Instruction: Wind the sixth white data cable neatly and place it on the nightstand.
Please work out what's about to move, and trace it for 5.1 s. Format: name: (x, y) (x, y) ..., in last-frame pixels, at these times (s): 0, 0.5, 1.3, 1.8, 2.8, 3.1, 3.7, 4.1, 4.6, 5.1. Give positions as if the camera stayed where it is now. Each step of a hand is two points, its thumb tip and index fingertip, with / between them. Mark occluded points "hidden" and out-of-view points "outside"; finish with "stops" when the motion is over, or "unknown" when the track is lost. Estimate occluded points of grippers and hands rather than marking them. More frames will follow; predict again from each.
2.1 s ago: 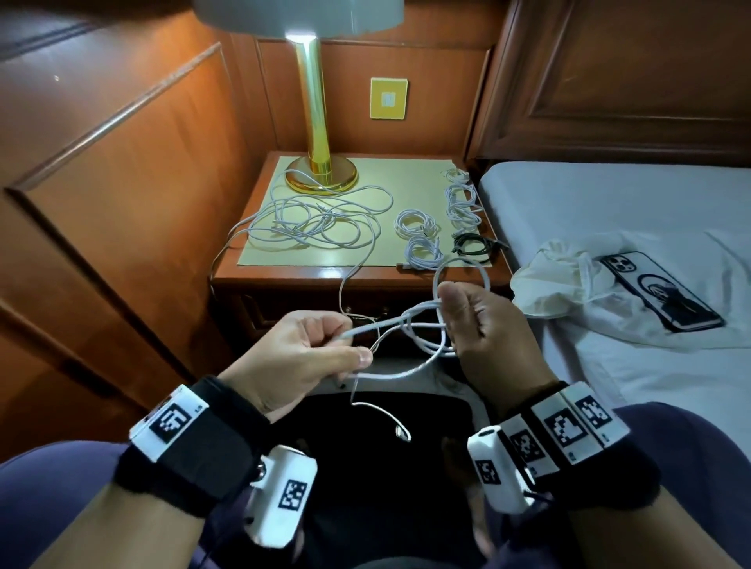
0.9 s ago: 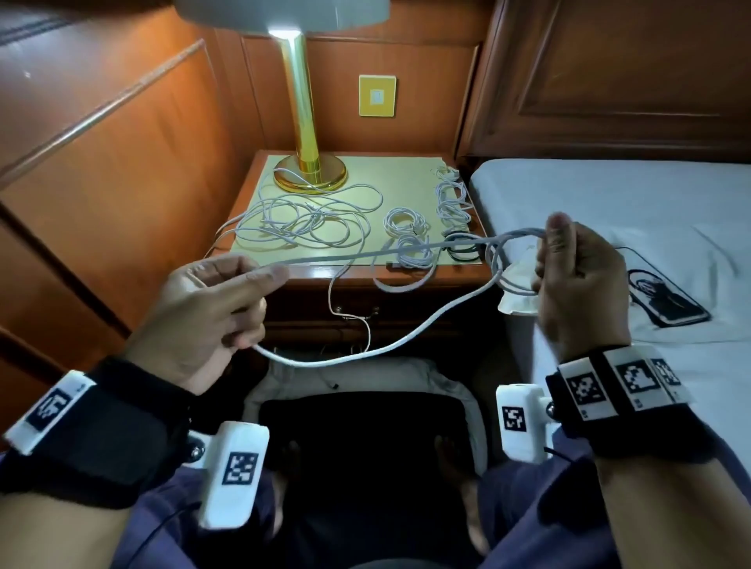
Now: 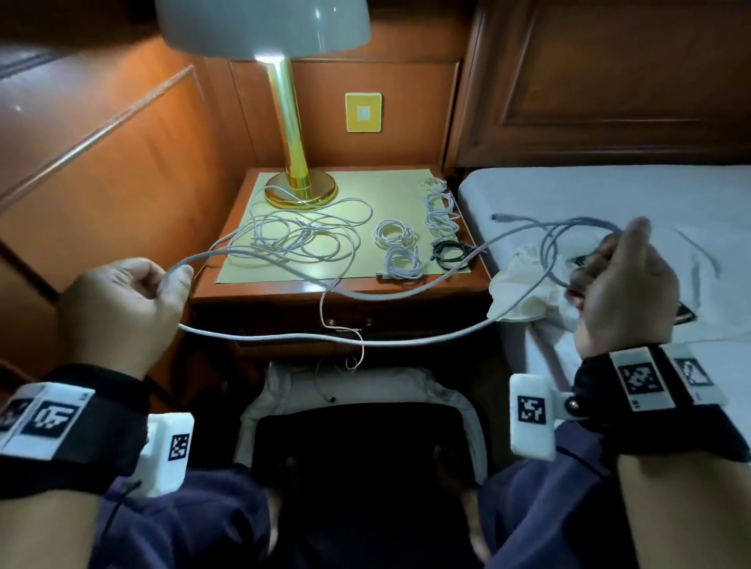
white USB data cable: (505, 241) (511, 235) (420, 298) (408, 296) (363, 373) (401, 326) (419, 310) (391, 347) (388, 382) (441, 250)
left hand: (180, 262)/(156, 298) (214, 273)/(208, 301) (349, 321)/(345, 337) (369, 374)/(380, 384) (327, 314)/(333, 315) (323, 322)/(328, 328) (405, 369)/(403, 377) (392, 347)/(369, 350) (365, 320)/(361, 323) (401, 216)/(392, 219)
right hand: (647, 223)/(615, 256) (637, 215)/(596, 262) (470, 287)/(481, 296) (437, 289)/(427, 318) (370, 311)/(392, 344) (437, 268)/(448, 301) (436, 284)/(435, 322) (401, 311)/(409, 350) (380, 312)/(409, 359) (459, 192)/(480, 223)

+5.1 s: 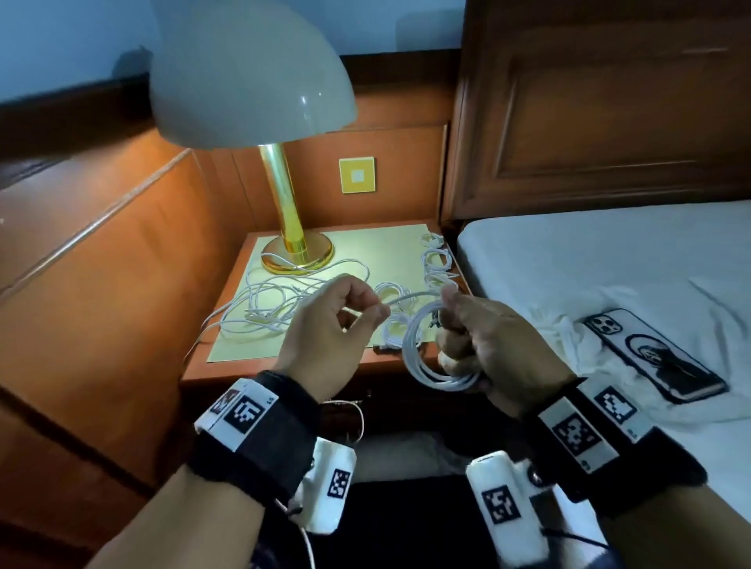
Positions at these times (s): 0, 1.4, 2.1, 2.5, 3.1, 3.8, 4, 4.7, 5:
white USB data cable: (429, 345) (467, 319) (465, 313) (476, 299) (512, 268) (489, 266) (521, 253) (498, 278) (456, 298)
left hand: (386, 306)/(376, 311) (469, 325)/(458, 302) (435, 290)/(435, 296) (462, 308)/(460, 336) (404, 285)/(380, 321) (373, 340)/(338, 335) (366, 354)/(333, 350) (413, 310)/(420, 320) (455, 359)/(448, 374)
right hand: (444, 282)/(469, 318) (504, 261)/(498, 323) (498, 268)/(507, 303) (527, 255)/(518, 293) (582, 231)/(553, 280) (519, 248)/(526, 266) (552, 237)/(553, 258) (535, 257)/(527, 278) (473, 281)/(464, 310)

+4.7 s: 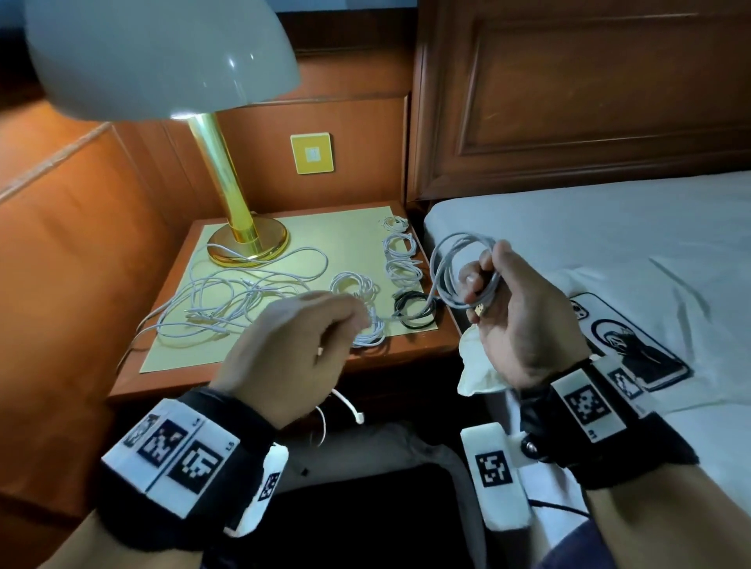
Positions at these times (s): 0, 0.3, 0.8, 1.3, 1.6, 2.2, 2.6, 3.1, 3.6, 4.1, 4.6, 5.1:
white USB data cable: (455, 272) (407, 297) (380, 350) (381, 339) (393, 328) (398, 315) (402, 310) (447, 280) (445, 266) (463, 259) (404, 322) (389, 331)
left hand: (358, 314)/(368, 323) (406, 370)/(399, 388) (355, 297)/(355, 297) (358, 280)/(376, 303) (399, 319)/(397, 322) (415, 323)/(405, 327) (385, 311)/(383, 296) (367, 301)/(369, 317) (368, 318)/(381, 331) (358, 344)/(369, 344) (369, 324)/(377, 327) (361, 308)/(375, 309)
right hand: (497, 246)/(488, 271) (427, 277)/(419, 310) (397, 282)/(423, 326) (414, 280)/(431, 316) (423, 269)/(433, 321) (422, 254)/(435, 316) (418, 263)/(433, 306) (488, 230)/(485, 282) (504, 236)/(487, 266) (502, 236)/(479, 264) (410, 300)/(416, 323) (411, 273)/(432, 315)

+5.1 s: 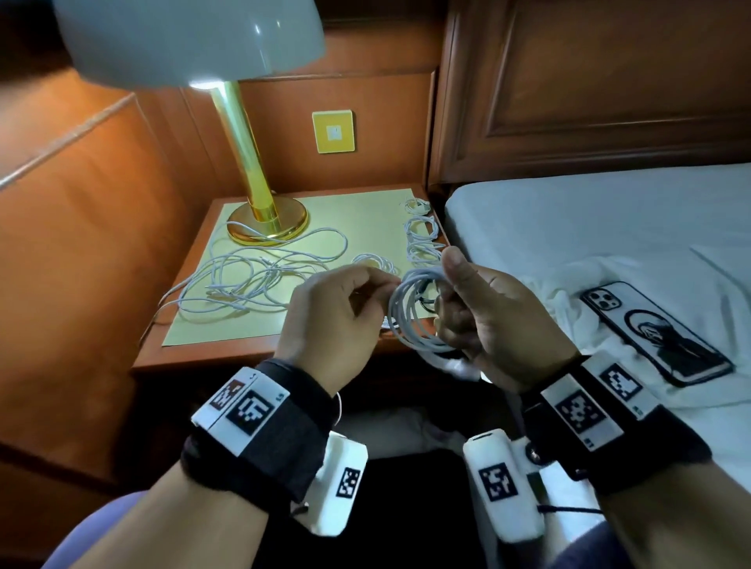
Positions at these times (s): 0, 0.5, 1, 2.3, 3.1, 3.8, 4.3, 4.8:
white USB data cable: (418, 310) (423, 307) (426, 308) (424, 287) (439, 287) (428, 298) stops
left hand: (388, 286)/(403, 287) (406, 285)/(407, 272) (406, 296)/(409, 274) (373, 301)/(386, 295) (441, 293)/(435, 295) (436, 305)/(431, 318) (435, 324)/(419, 326) (445, 333)/(418, 321)
right hand: (447, 247)/(465, 293) (452, 251)/(465, 288) (453, 245)/(463, 301) (450, 251)/(452, 291) (477, 239)/(446, 261) (466, 243)/(451, 294) stops

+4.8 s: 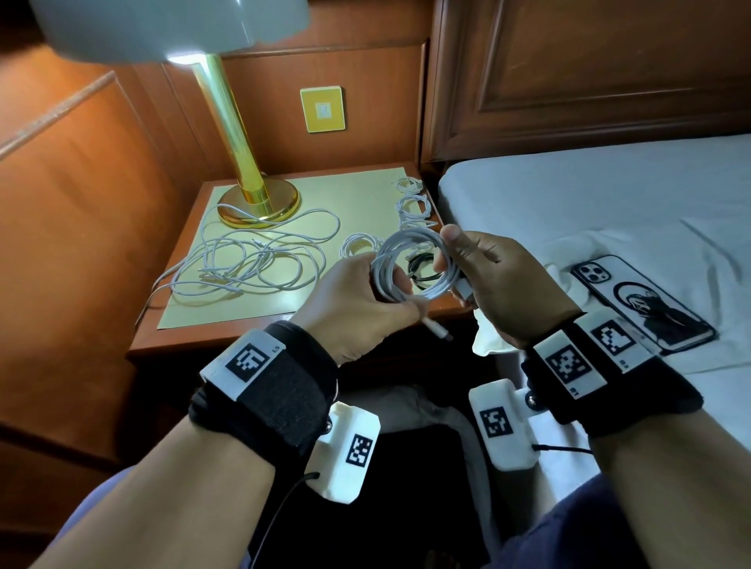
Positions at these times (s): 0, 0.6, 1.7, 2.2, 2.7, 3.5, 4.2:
white USB data cable: (414, 267) (427, 267) (426, 269) (422, 249) (412, 252) (422, 256) (418, 244)
left hand: (434, 305)/(407, 295) (405, 290)/(406, 267) (413, 292)/(412, 231) (404, 265)/(388, 263) (410, 263)/(404, 255) (420, 271)/(424, 259) (395, 266)/(386, 274)
right hand: (451, 216)/(439, 271) (451, 233)/(451, 272) (431, 262)/(416, 283) (448, 236)/(451, 244) (436, 244)/(435, 253) (444, 244)/(439, 257) (444, 236)/(447, 242)

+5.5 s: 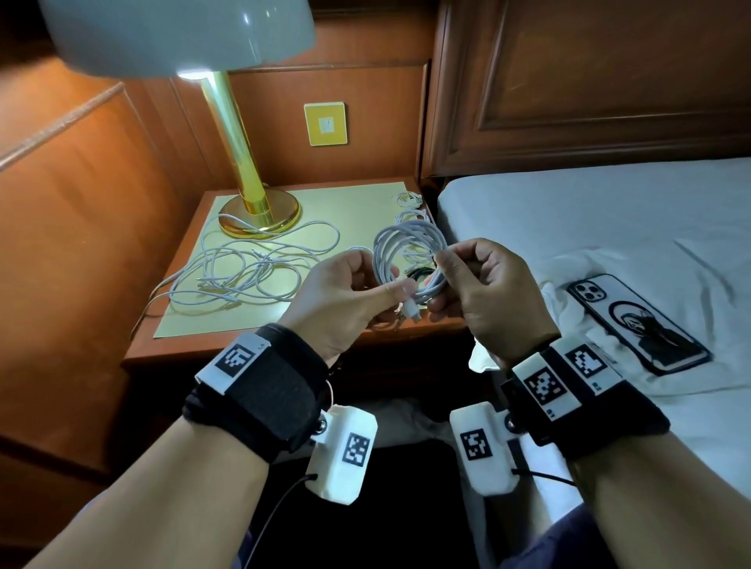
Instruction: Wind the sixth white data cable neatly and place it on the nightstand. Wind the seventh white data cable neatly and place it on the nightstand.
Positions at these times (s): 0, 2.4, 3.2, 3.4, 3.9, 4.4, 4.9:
white USB data cable: (411, 260) (364, 228) (356, 227) stops
thin white data cable: (279, 269) (279, 269) (279, 269) (279, 269) (279, 269) (288, 268) (289, 255)
left hand: (424, 285)/(398, 278) (331, 262)/(339, 270) (254, 309)/(258, 309) (234, 331)/(239, 331) (237, 305)/(238, 311) (264, 304)/(263, 304) (267, 256)/(264, 228)
right hand: (439, 251)/(440, 261) (368, 214)/(380, 217) (327, 315)/(329, 327) (299, 344)/(313, 355) (301, 315)/(306, 323) (310, 289)/(313, 290) (290, 259)/(280, 251)

